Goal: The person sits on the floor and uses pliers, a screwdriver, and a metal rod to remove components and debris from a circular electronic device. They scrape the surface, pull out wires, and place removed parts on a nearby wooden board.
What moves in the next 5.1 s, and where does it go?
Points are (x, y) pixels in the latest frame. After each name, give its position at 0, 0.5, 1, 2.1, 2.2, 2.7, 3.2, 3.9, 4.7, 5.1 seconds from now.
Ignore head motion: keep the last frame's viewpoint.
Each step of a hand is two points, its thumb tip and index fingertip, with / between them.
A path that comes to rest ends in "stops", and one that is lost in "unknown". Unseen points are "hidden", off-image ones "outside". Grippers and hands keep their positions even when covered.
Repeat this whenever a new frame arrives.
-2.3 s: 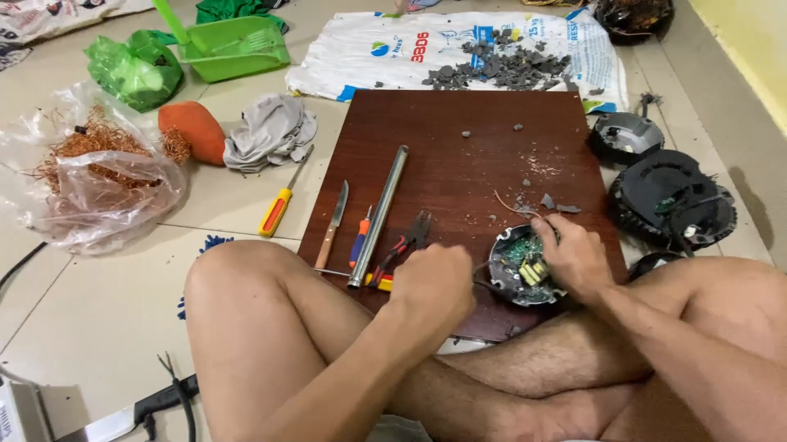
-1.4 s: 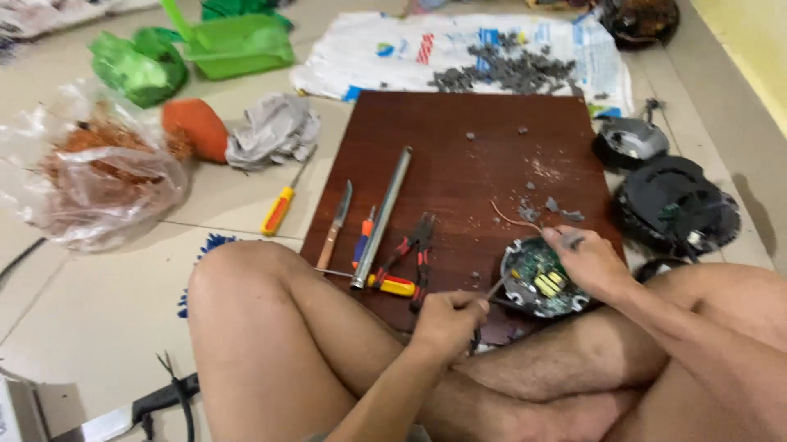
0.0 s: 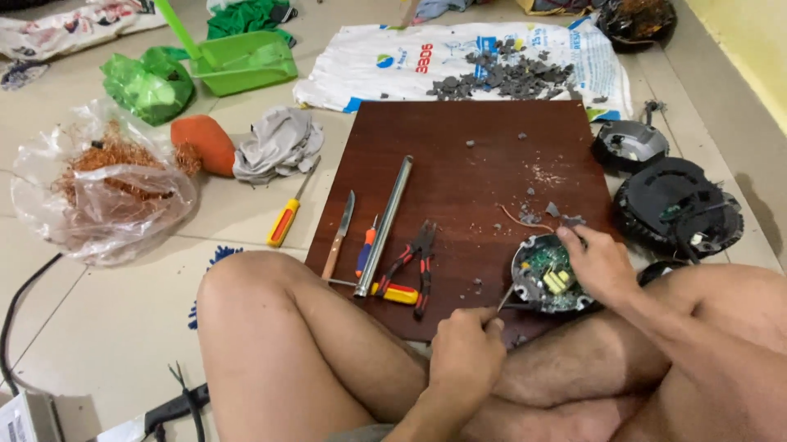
round metal housing with green circuit board: (551, 274) (553, 273) (557, 270) (557, 280) (560, 280) (570, 276) (570, 277) (572, 259) (556, 282) (558, 283)
long screwdriver with dark blue handle: (498, 308) (532, 295) (544, 300) (532, 304) stops
red and black pliers: (414, 260) (414, 260) (414, 260) (431, 253) (433, 255) (519, 282) (537, 288) (557, 307) (523, 318) (528, 322)
left hand: (493, 329)/(495, 319) (504, 327)/(506, 322) (508, 325)/(508, 311) (445, 281)/(418, 259) (440, 271)/(425, 270) (514, 298)/(492, 287) (538, 308)/(513, 303) (574, 292)/(580, 295) (530, 298)/(546, 285) (533, 302)/(549, 289)
right hand: (563, 232)/(568, 243) (566, 229)/(568, 229) (571, 227)/(575, 230) (587, 268)/(602, 262) (588, 271)/(601, 267) (598, 273)/(612, 265) (598, 276)/(610, 263) (594, 277)/(611, 263) (593, 274)/(599, 251) (594, 271)/(593, 250)

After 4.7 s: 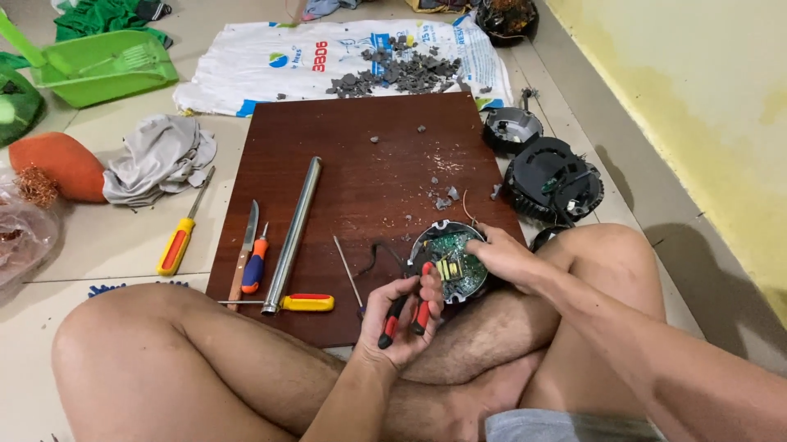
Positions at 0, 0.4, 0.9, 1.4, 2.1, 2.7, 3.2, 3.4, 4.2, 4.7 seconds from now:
round metal housing with green circuit board: (450, 260) (452, 262) (455, 264) (471, 244) (438, 256) (440, 254) (439, 256) (446, 256) (441, 251) (437, 255)
long screwdriver with dark blue handle: (358, 298) (358, 298) (358, 298) (358, 298) (358, 298) (358, 298) (358, 298) (358, 298) (317, 285) (340, 315)
red and black pliers: (409, 302) (413, 305) (415, 309) (408, 298) (396, 278) (363, 260) (345, 265) (344, 269) (325, 250) (325, 250)
small orange-yellow electronic component: hidden hidden hidden (433, 213) (428, 235) (503, 200) (513, 201) (517, 202) (533, 205) (533, 205)
left hand: (414, 281)/(426, 267) (416, 285)/(428, 270) (418, 292)/(430, 275) (408, 277)/(438, 270) (381, 306)/(385, 282) (369, 283)/(366, 276) (350, 282)/(330, 272) (359, 290)/(347, 278) (339, 280)/(342, 276) (366, 307)/(370, 301)
right hand: (472, 249)/(478, 226) (472, 246)/(473, 226) (472, 246)/(466, 232) (489, 228)/(478, 239) (449, 254)/(445, 222) (490, 208)/(487, 205) (455, 261)/(479, 237) (463, 238)/(481, 226) (445, 248)/(471, 233) (446, 247)/(459, 221)

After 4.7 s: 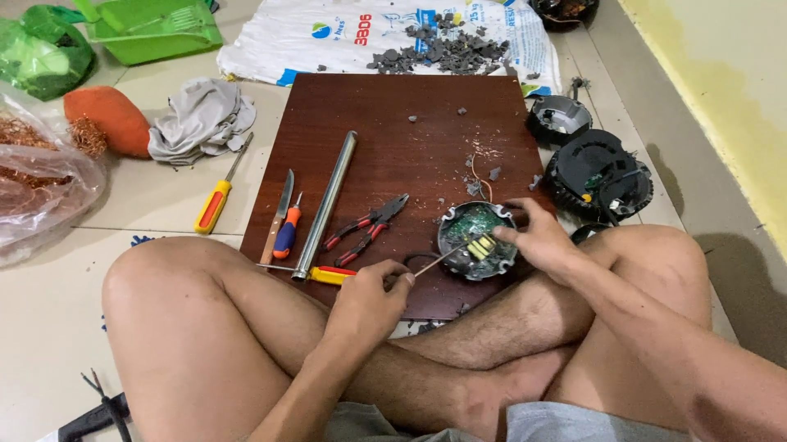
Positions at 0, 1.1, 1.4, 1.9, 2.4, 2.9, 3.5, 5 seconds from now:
long screwdriver with dark blue handle: (413, 276) (424, 261) (405, 280) (419, 278) (414, 287) (442, 259) (417, 262) (415, 269)
left hand: (409, 282)/(411, 277) (415, 265)/(422, 262) (394, 276)/(400, 273) (411, 286)/(412, 288) (400, 302)/(394, 308) (425, 269)/(418, 273) (410, 266)/(400, 284) (416, 277)/(409, 293)
right hand: (489, 232)/(503, 208) (506, 238)/(498, 208) (505, 240)/(504, 220) (480, 205)/(482, 207) (489, 206)/(502, 219) (497, 198)/(511, 212) (494, 194)/(503, 206) (477, 275)/(475, 266)

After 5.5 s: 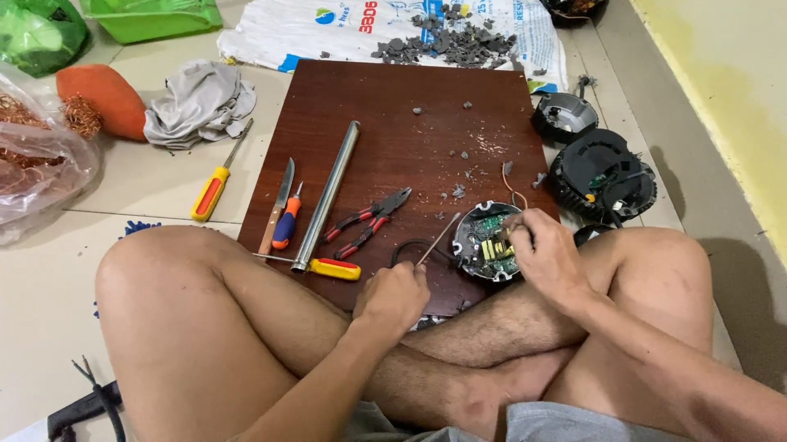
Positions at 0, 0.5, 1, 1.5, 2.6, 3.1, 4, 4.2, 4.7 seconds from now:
round metal housing with green circuit board: (491, 242) (493, 240) (493, 240) (492, 236) (489, 212) (491, 209) (496, 208) (490, 225) (496, 224)
long screwdriver with dark blue handle: (421, 263) (423, 263) (431, 271) (450, 285) (391, 246) stops
orange and blue screwdriver: (288, 219) (288, 219) (288, 219) (288, 219) (288, 219) (288, 219) (383, 221) (437, 271) (518, 223)
strip of yellow tape: (504, 237) (516, 190) (527, 170) stops
left hand: (421, 267)/(412, 286) (421, 272)/(414, 287) (427, 285)/(435, 264) (439, 302)/(448, 293) (390, 272)/(390, 270) (346, 216)/(352, 217) (396, 223)/(379, 228) (453, 273)/(438, 271) (477, 237)/(464, 246)
right hand: (517, 231)/(511, 238) (533, 167)/(532, 184) (519, 200)/(531, 193) (524, 204)/(523, 204) (499, 237)/(501, 233) (430, 288)/(436, 279) (515, 210)/(532, 185) (514, 222)/(516, 189) (502, 249)/(509, 234)

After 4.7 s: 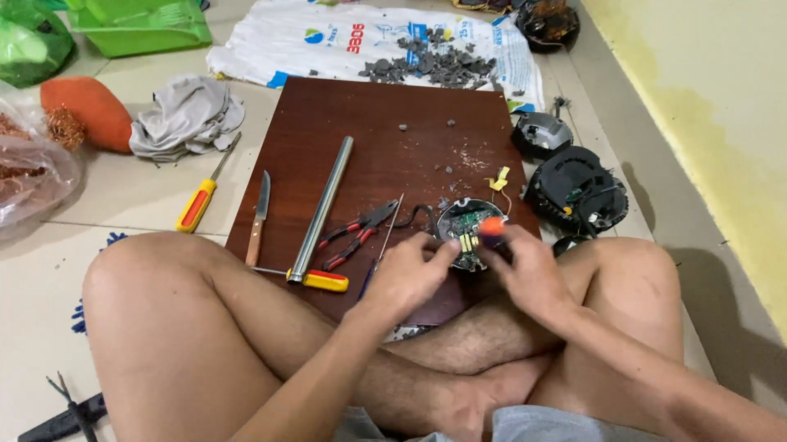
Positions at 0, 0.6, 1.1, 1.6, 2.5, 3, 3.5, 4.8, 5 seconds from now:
orange and blue screwdriver: (492, 233) (492, 191) (489, 200) (481, 203) (489, 219) (517, 221) (506, 217) (505, 227) (501, 228)
shiny metal rod: (322, 209) (322, 209) (322, 209) (322, 209) (379, 179) (466, 229) (428, 276) (428, 284) (431, 287)
left hand: (453, 246)/(442, 255) (407, 291)/(405, 285) (411, 294)/(408, 292) (408, 297)/(406, 297) (390, 226)/(385, 248) (448, 290)/(451, 294) (439, 300)/(430, 303) (444, 304)/(436, 321) (445, 307)/(435, 320)
right hand: (478, 258)/(484, 244) (474, 212)/(481, 212) (470, 225)/(475, 224) (467, 230)/(471, 225) (482, 245)/(487, 240) (498, 245)/(498, 229) (490, 237)/(494, 231) (493, 246)/(490, 235) (491, 249)/(487, 236)

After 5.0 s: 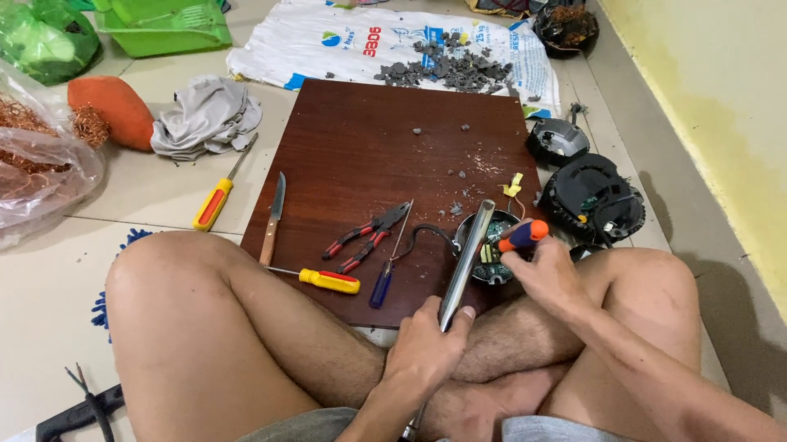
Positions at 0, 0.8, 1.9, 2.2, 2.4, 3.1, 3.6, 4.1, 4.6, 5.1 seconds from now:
orange and blue screwdriver: (521, 236) (535, 231) (513, 236) (518, 235) (519, 230) (514, 234) (546, 220) (529, 221) (539, 224) (532, 218)
shiny metal rod: (455, 295) (455, 295) (529, 253) (532, 267) (528, 258) (511, 271) (461, 267) (438, 285) (441, 289) (441, 291)
left hand: (464, 314)/(453, 327) (466, 317)/(452, 329) (508, 307)/(481, 309) (518, 318)/(488, 319) (518, 297)/(493, 310) (507, 295)/(477, 308) (463, 290)/(444, 303) (440, 295)/(428, 311) (442, 298)/(429, 316) (443, 299)/(428, 317)
right hand: (509, 257)/(506, 243) (517, 252)/(511, 238) (504, 259)/(503, 252) (505, 263)/(511, 245) (521, 301)/(510, 233) (511, 257)/(512, 244) (520, 237)/(528, 233) (513, 240)/(513, 227) stops

